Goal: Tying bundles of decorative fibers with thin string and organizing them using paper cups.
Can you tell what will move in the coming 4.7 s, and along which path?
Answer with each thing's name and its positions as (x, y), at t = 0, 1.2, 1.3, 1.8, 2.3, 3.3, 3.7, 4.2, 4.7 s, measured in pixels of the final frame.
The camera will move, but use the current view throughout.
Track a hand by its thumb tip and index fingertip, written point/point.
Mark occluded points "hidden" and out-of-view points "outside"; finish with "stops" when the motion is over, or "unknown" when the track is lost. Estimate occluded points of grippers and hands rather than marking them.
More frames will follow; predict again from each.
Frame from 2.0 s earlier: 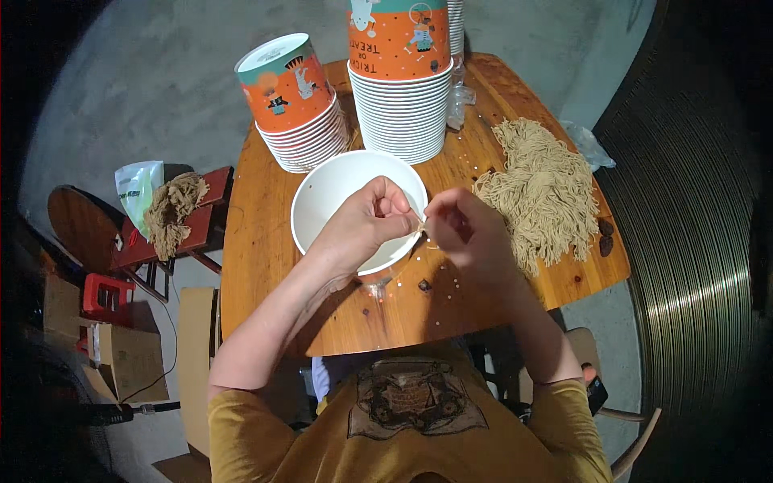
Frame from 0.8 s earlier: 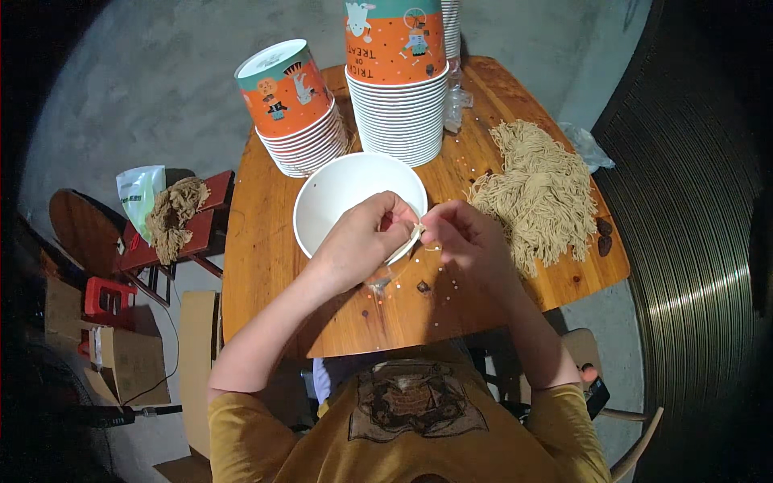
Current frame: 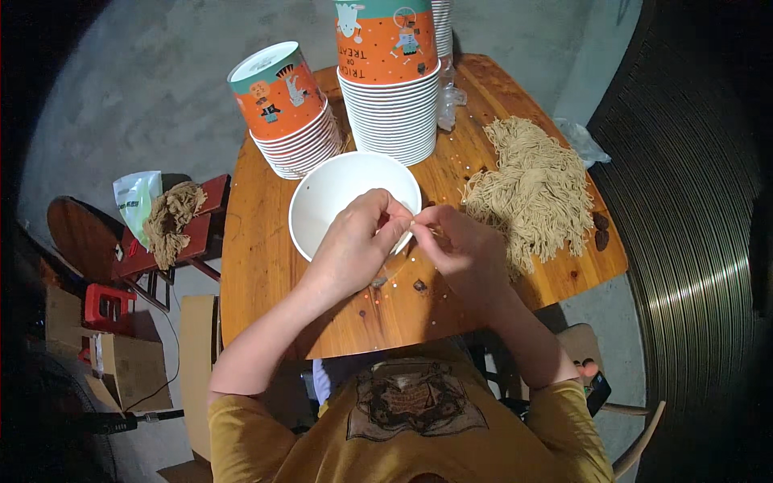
orange Halloween paper bucket: (350, 205) (356, 207) (347, 205) (356, 208) (355, 202) (352, 197) (338, 187) (331, 177) (334, 178)
thin beige string: (415, 223) (412, 227) (418, 232) (371, 225) (370, 212) (378, 161) (401, 153) (398, 176) (382, 186)
left hand: (403, 222)/(395, 222) (393, 254)/(373, 239) (376, 265)/(362, 251) (360, 246)/(357, 231) (374, 238)/(366, 235) (289, 205)/(289, 201) (281, 186)/(288, 181) (377, 215)/(378, 193) (384, 223)/(381, 213)
right hand: (418, 233)/(427, 223) (437, 245)/(439, 234) (445, 237)/(447, 229) (381, 210)/(382, 203) (376, 196)/(380, 192) (485, 147)/(469, 134) (534, 160)/(520, 140) (432, 194)/(431, 191) (406, 213)/(407, 209)

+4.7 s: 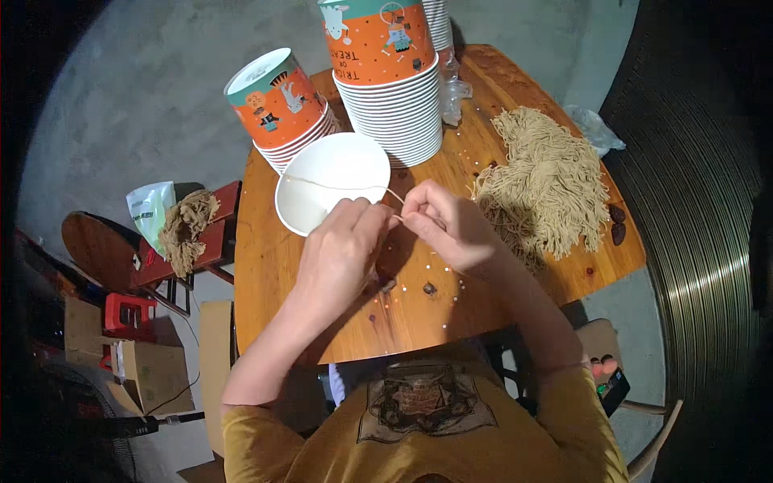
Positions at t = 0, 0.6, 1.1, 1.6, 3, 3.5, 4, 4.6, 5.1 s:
orange Halloween paper bucket: (333, 185) (334, 186) (334, 183) (333, 183) (336, 197) (338, 194) (338, 196) (347, 196) (351, 197)
thin beige string: (384, 190) (383, 177) (385, 176) (382, 175) (323, 176) (319, 175) (322, 177) (322, 180) (326, 183)
left hand: (387, 228)/(384, 218) (375, 210)/(374, 188) (369, 213)/(373, 183) (370, 205)/(377, 182) (390, 179)/(386, 178) (393, 186)/(397, 192) (391, 185)/(395, 191) (396, 187)/(402, 183) (398, 196)/(395, 182)
right hand: (411, 217)/(411, 212) (407, 198)/(409, 191) (404, 196)/(412, 195) (398, 196)/(406, 196) (381, 169)/(377, 165) (386, 162)/(381, 158) (406, 197)/(413, 191) (399, 205)/(403, 199) (418, 184)/(422, 177)

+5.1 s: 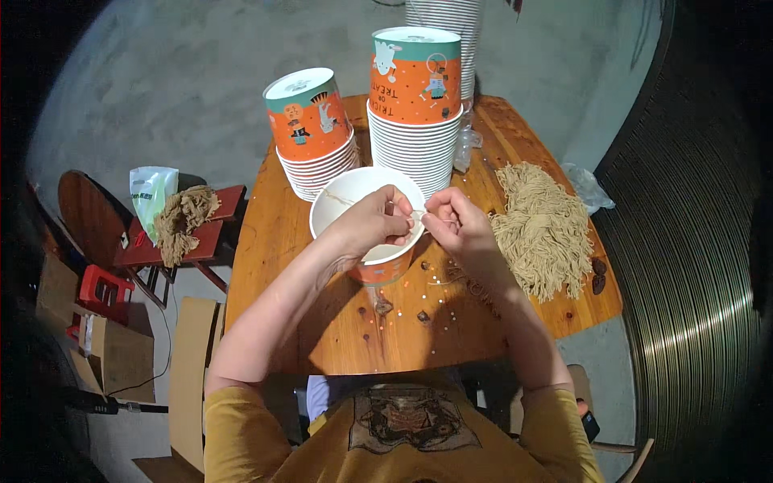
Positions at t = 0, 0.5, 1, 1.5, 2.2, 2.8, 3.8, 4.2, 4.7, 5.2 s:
thin beige string: (347, 203) (352, 203) (362, 200) (368, 195) (367, 197) (366, 198) (367, 199) (371, 201) (372, 204) (365, 198)
left hand: (410, 227)/(409, 214) (419, 217)/(420, 215) (433, 225)/(435, 228) (428, 224)/(428, 228) (425, 223)/(427, 227) (428, 227)/(428, 233) (422, 232)/(429, 229) (420, 243)/(423, 228) (418, 237)/(413, 224) (413, 236)/(411, 225)
right hand: (429, 219)/(434, 213) (430, 220)/(426, 214) (424, 198)/(417, 193) (438, 226)/(439, 222) (429, 248)/(439, 239) (435, 235)/(442, 234) (429, 241)/(431, 238) (444, 231)/(439, 235) (427, 237)/(433, 234) (429, 238)/(433, 237)

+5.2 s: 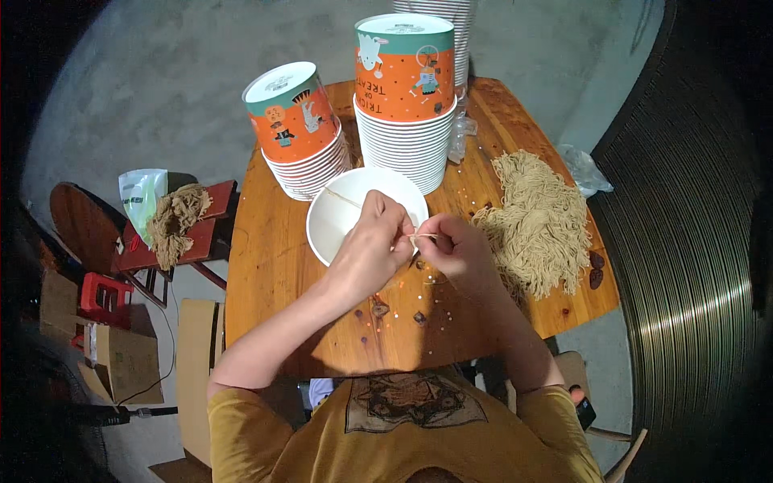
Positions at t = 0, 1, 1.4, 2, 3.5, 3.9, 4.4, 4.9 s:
left hand: (406, 242)/(404, 231) (397, 240)/(399, 229) (407, 238)/(400, 233) (408, 242)/(405, 227) (409, 240)/(398, 212) (411, 240)/(401, 217) (411, 243)/(402, 221) (410, 246)/(404, 225)

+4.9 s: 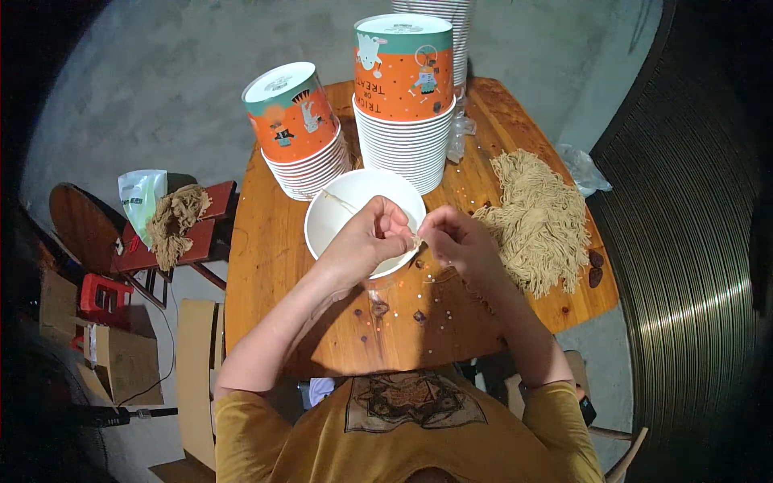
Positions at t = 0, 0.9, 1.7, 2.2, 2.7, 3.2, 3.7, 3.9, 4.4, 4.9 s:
thin beige string: (349, 206) (358, 210) (356, 205) (356, 202) (403, 234) (398, 209) (364, 208) (370, 206) (371, 197) (380, 214)
left hand: (409, 244)/(403, 223) (408, 248)/(405, 233) (407, 237)/(402, 234) (399, 237)/(392, 235) (389, 236)/(379, 229) (371, 277)/(364, 270) (377, 249)/(379, 240) (378, 252)/(381, 248) (376, 232)/(368, 240) (386, 270)/(376, 268)
right hand: (422, 239)/(425, 234) (424, 243)/(428, 237) (421, 247)/(429, 242) (424, 253)/(431, 242) (427, 255)/(431, 251) (418, 222)/(420, 218) (389, 227)/(389, 223) (388, 224)/(391, 221) (380, 219)/(384, 215) (388, 203)/(394, 202)

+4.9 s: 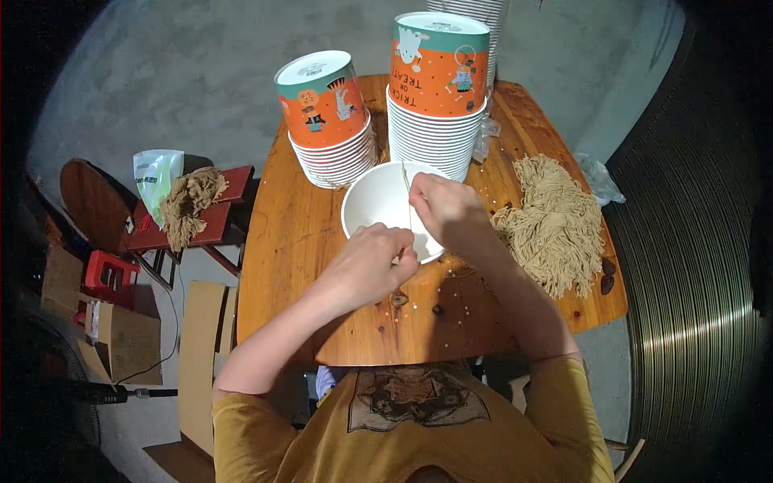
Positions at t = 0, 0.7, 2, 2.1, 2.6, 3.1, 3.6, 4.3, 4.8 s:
orange Halloween paper bucket: (396, 215) (408, 224) (327, 66) (323, 68) (317, 92) stops
orange Halloween paper bucket: (440, 65) (440, 65) (440, 65) (440, 65) (432, 64) (440, 56) (474, 20) (383, 207) (389, 198)
left hand: (412, 261)/(402, 259) (385, 256)/(397, 244) (281, 57)/(275, 47) (271, 65)/(274, 57) (284, 134)/(288, 130) (397, 137)/(386, 108) (394, 0)/outside (373, 258)/(386, 242) (423, 253)/(418, 227)
right hand: (417, 196)/(423, 195) (434, 178)/(436, 174) (379, 67)/(370, 77) (358, 95)/(365, 93) (454, 42)/(456, 28) (461, 19)/(466, 17) (595, 48)/(591, 44) (471, 270)/(470, 262) (423, 324)/(429, 316)

